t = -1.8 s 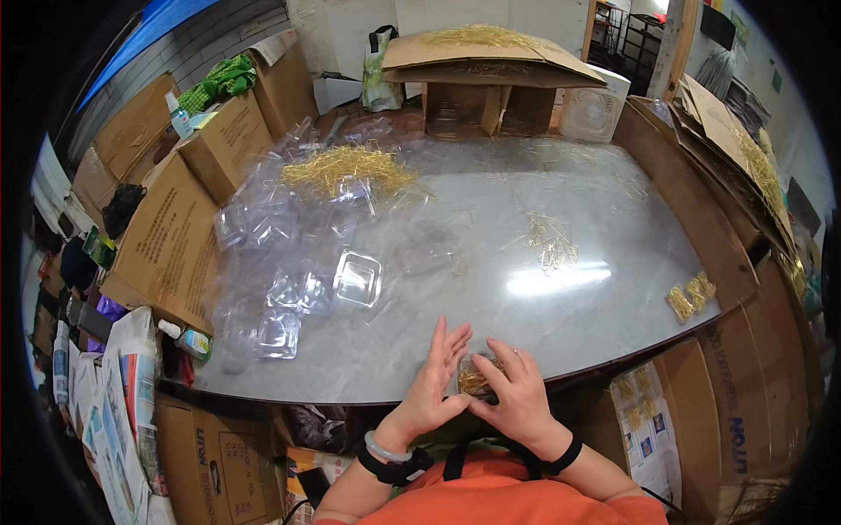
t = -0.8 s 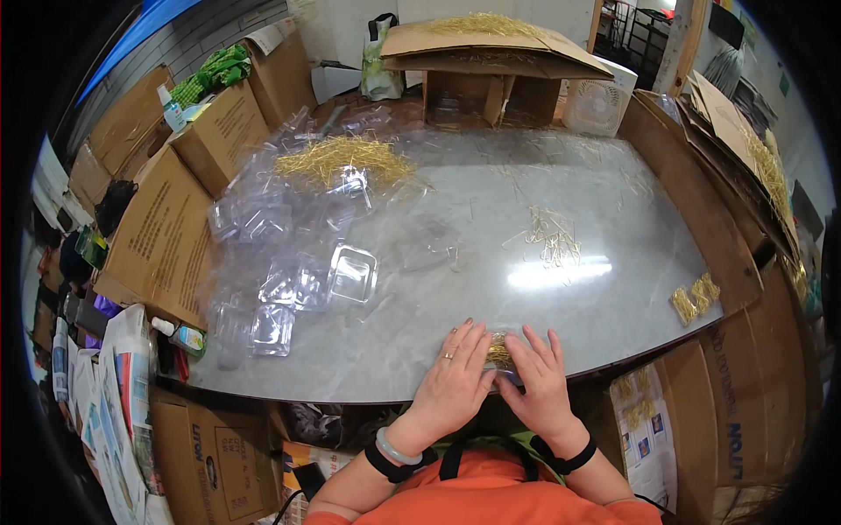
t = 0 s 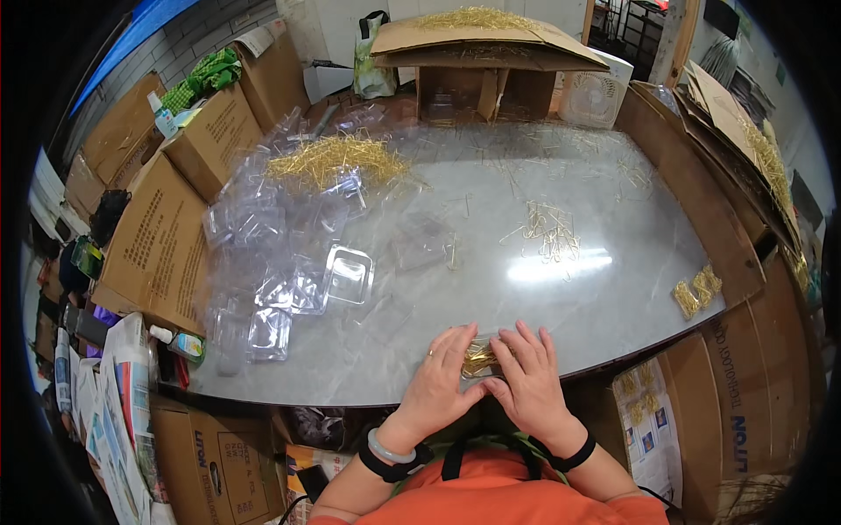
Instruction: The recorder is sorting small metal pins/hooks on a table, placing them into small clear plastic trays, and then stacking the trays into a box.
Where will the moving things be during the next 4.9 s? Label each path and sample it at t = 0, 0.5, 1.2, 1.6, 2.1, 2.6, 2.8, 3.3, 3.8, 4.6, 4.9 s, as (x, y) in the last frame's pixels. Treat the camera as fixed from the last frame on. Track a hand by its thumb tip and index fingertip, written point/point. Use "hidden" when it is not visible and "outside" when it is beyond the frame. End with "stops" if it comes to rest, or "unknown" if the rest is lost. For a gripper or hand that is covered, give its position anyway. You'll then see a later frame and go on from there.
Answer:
clear plastic tray of gold pins: (481, 357) (492, 358) (473, 376) (459, 383) (456, 373) (467, 377) (465, 375) (458, 367) (450, 369) (439, 372) (430, 363)
left hand: (486, 383)/(473, 325) (491, 382)/(486, 340) (494, 388)/(475, 334) (493, 388)/(476, 331) (495, 389)/(483, 337) (496, 393)/(490, 352) (495, 391)/(486, 345) (490, 392)/(489, 340) (481, 389)/(465, 318) (446, 380)/(429, 303) (463, 372)/(465, 326)
right hand: (485, 383)/(496, 343) (522, 343)/(532, 300) (522, 347)/(522, 330) (503, 349)/(499, 340) (521, 350)/(520, 328) (513, 364)/(515, 350) (513, 359)/(511, 350) (494, 390)/(504, 347) (470, 375)/(489, 344) (483, 381)/(484, 348) (477, 382)/(492, 334)

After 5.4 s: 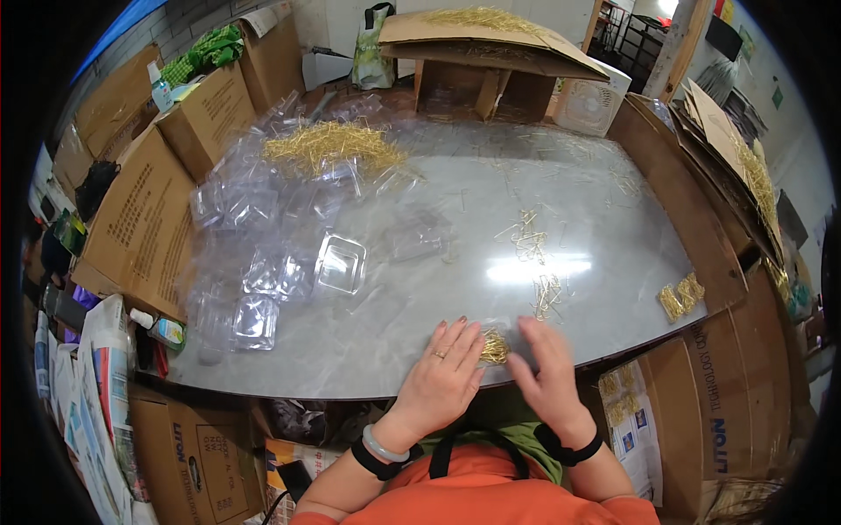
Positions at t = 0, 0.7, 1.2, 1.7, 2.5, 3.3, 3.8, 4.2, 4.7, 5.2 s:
clear plastic tray of gold pins: (491, 346) (464, 340) (428, 299) stops
small bunch of loose gold pins: (537, 262) (532, 260) (508, 319) (504, 331) (506, 339) (510, 336) (508, 346) (497, 343) (487, 345) (499, 340)
left hand: (478, 372)/(480, 337) (452, 364)/(463, 336) (476, 389)/(482, 360) (493, 362)/(485, 311) (494, 364)/(487, 318) (492, 363)/(484, 316) (499, 363)/(500, 318) (492, 360)/(490, 315) (467, 367)/(480, 313) (479, 357)/(491, 308)
right hand: (508, 359)/(517, 321) (514, 315)/(525, 281) (536, 352)/(535, 326) (533, 278)/(513, 263) (513, 276)/(518, 268) (535, 344)/(534, 315) (515, 338)/(513, 322) (503, 362)/(504, 329) (493, 358)/(495, 331) (494, 358)/(503, 328)

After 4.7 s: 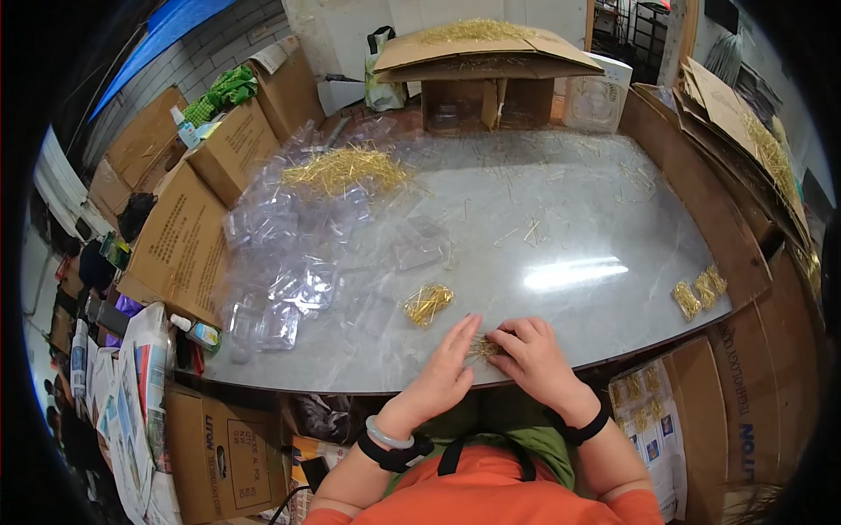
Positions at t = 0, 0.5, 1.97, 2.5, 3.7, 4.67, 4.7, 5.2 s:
clear plastic tray of gold pins: (427, 303) (427, 303) (427, 303) (427, 303) (427, 303) (466, 422) (470, 420) (470, 413)
small bunch of loose gold pins: (485, 346) (498, 342) (522, 347) (515, 347) (482, 357) (489, 343) (487, 344) (471, 407)
left hand: (468, 369)/(478, 316) (480, 359)/(490, 312) (498, 361)/(508, 333) (494, 365)/(502, 337) (469, 360)/(468, 338) (441, 428)/(446, 437) (448, 429)/(453, 438) (457, 423)/(462, 431)
right hand: (494, 360)/(494, 334) (496, 360)/(503, 330) (536, 363)/(541, 344) (515, 359)/(524, 325) (507, 365)/(501, 347) (515, 353)/(509, 341) (514, 355)/(506, 342) (495, 413)/(486, 400)

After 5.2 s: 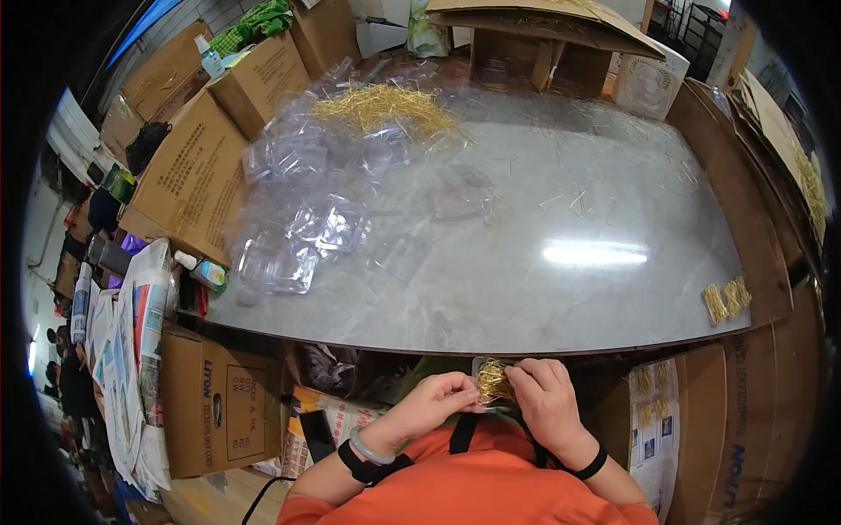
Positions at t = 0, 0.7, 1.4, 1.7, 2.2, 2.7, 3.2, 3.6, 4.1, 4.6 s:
clear plastic tray of gold pins: (494, 382) (493, 320) (519, 326) (521, 329) (522, 330) (506, 323) (523, 315) stops
left hand: (475, 391)/(478, 399) (488, 333)/(484, 294) (503, 343)/(507, 306) (502, 343)/(510, 313) (498, 341)/(511, 312) (493, 330)/(501, 294) (470, 326)/(471, 276) (496, 334)/(500, 298) (516, 336)/(515, 302) (524, 334)/(517, 281)
right hand: (517, 385)/(511, 369) (511, 319)/(510, 307) (519, 344)/(542, 303) (521, 339)/(540, 304) (514, 353)/(539, 315) (487, 350)/(512, 303) (509, 336)/(531, 298) (513, 330)/(535, 291) (513, 333)/(538, 288) (516, 332)/(538, 279)

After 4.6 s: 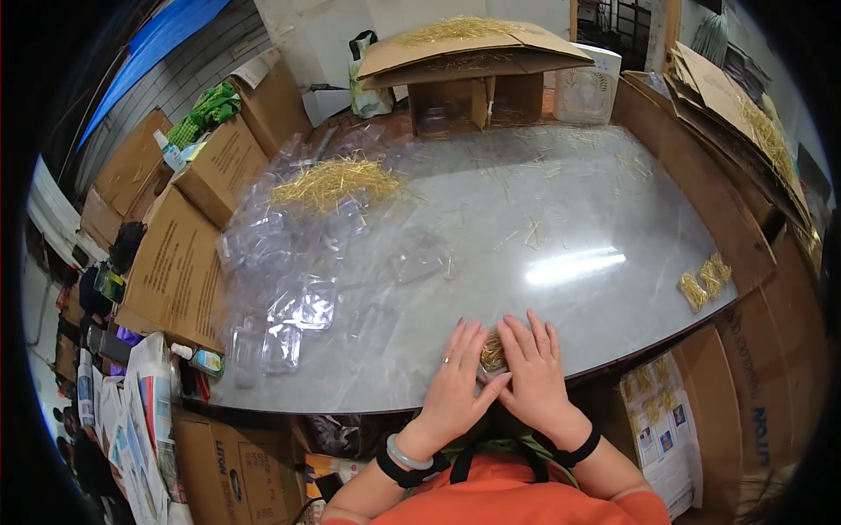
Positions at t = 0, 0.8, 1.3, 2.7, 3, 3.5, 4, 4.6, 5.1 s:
clear plastic tray of gold pins: (493, 354) (511, 348) (504, 361) (662, 303) (666, 292) (666, 300) (666, 300) (670, 308) (667, 437)
clear plastic tray of gold pins: (692, 291) (692, 291) (692, 291) (692, 291) (692, 291) (692, 291) (692, 291) (697, 293) (691, 415)
left hand: (502, 375)/(484, 328) (503, 371)/(499, 334) (493, 376)/(499, 350) (489, 369)/(475, 330) (488, 370)/(472, 333) (485, 373)/(472, 337) (481, 370)/(469, 336) (476, 369)/(467, 335) (448, 360)/(444, 329)
right hand: (496, 373)/(505, 321) (515, 368)/(524, 320) (500, 384)/(505, 336) (646, 307)/(673, 295) (649, 296)/(682, 281) (704, 313)/(695, 319) (690, 304)/(684, 313) (690, 312)/(686, 318) (676, 441)/(672, 447)

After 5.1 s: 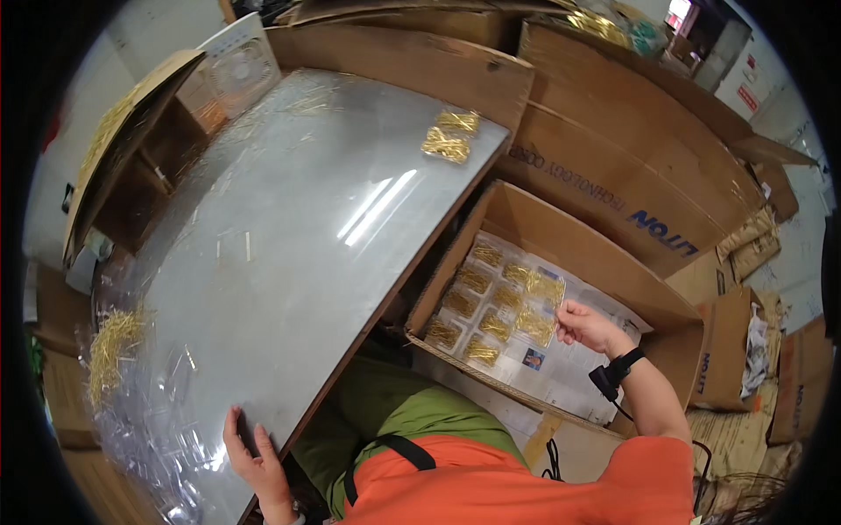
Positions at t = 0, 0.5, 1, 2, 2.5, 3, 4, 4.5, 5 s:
clear plastic tray of gold pins: (535, 324) (517, 367) stops
clear plastic tray of gold pins: (544, 287) (528, 339) stops
clear plastic tray of gold pins: (447, 146) (447, 146) (447, 146) (447, 146) (447, 146) (443, 147) (546, 314) (539, 314) (539, 313)
clear plastic tray of gold pins: (456, 122) (456, 122) (456, 122) (456, 122) (456, 122) (458, 123) (554, 291) stops
left hand: (253, 430)/(230, 409) (250, 429)/(227, 410) (248, 430)/(227, 411) (253, 432)/(232, 411) (264, 427)/(240, 408) (273, 430)/(247, 412) (253, 430)/(232, 411) (250, 431)/(231, 411) (264, 433)/(242, 412)
right hand: (558, 311)/(559, 319) (535, 360)/(536, 367) (526, 357)/(536, 364) (533, 361)/(536, 369) (504, 154)/(501, 162) (476, 137)/(477, 146) (563, 306)/(566, 314) (555, 308)/(556, 317) (571, 282)/(567, 298)

